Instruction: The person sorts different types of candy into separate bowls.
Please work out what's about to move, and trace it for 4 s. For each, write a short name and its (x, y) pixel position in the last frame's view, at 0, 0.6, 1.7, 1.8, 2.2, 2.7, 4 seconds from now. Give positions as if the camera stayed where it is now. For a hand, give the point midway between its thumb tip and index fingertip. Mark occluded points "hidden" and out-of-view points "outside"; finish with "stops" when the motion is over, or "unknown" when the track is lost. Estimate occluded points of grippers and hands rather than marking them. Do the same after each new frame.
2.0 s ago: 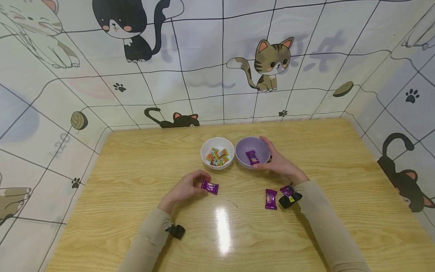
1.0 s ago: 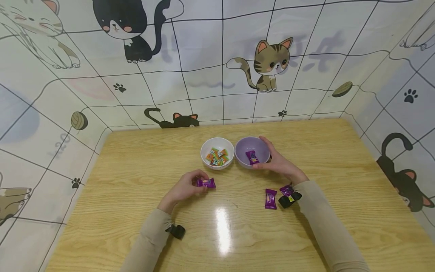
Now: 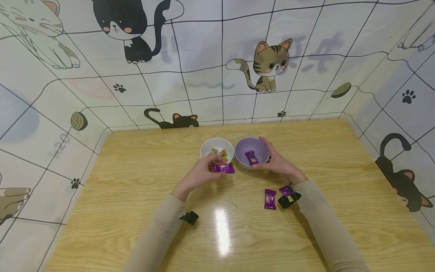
purple wrapped candy: (224, 168) (240, 153) (248, 156) stops
left hand: (227, 171) (244, 155) (246, 154) (245, 155) (242, 157) (244, 165) (203, 150)
right hand: (259, 151) (260, 151) (260, 151) (260, 151) (260, 151) (260, 151) (281, 176)

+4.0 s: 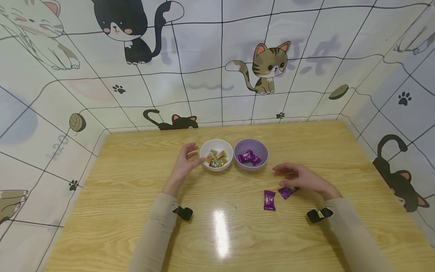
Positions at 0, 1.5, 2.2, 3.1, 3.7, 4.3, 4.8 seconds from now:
purple wrapped candy: (287, 191) (286, 186) (265, 158) (252, 162) stops
right hand: (280, 176) (287, 187) (268, 158) (269, 157) (273, 169) (274, 188) (271, 195)

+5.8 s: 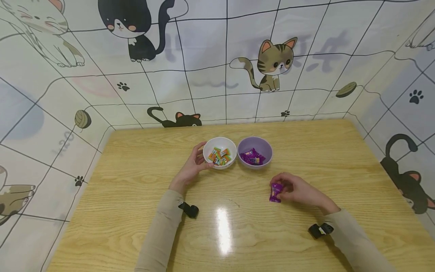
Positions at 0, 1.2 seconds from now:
purple wrapped candy: (276, 193) (269, 169)
right hand: (278, 190) (269, 166)

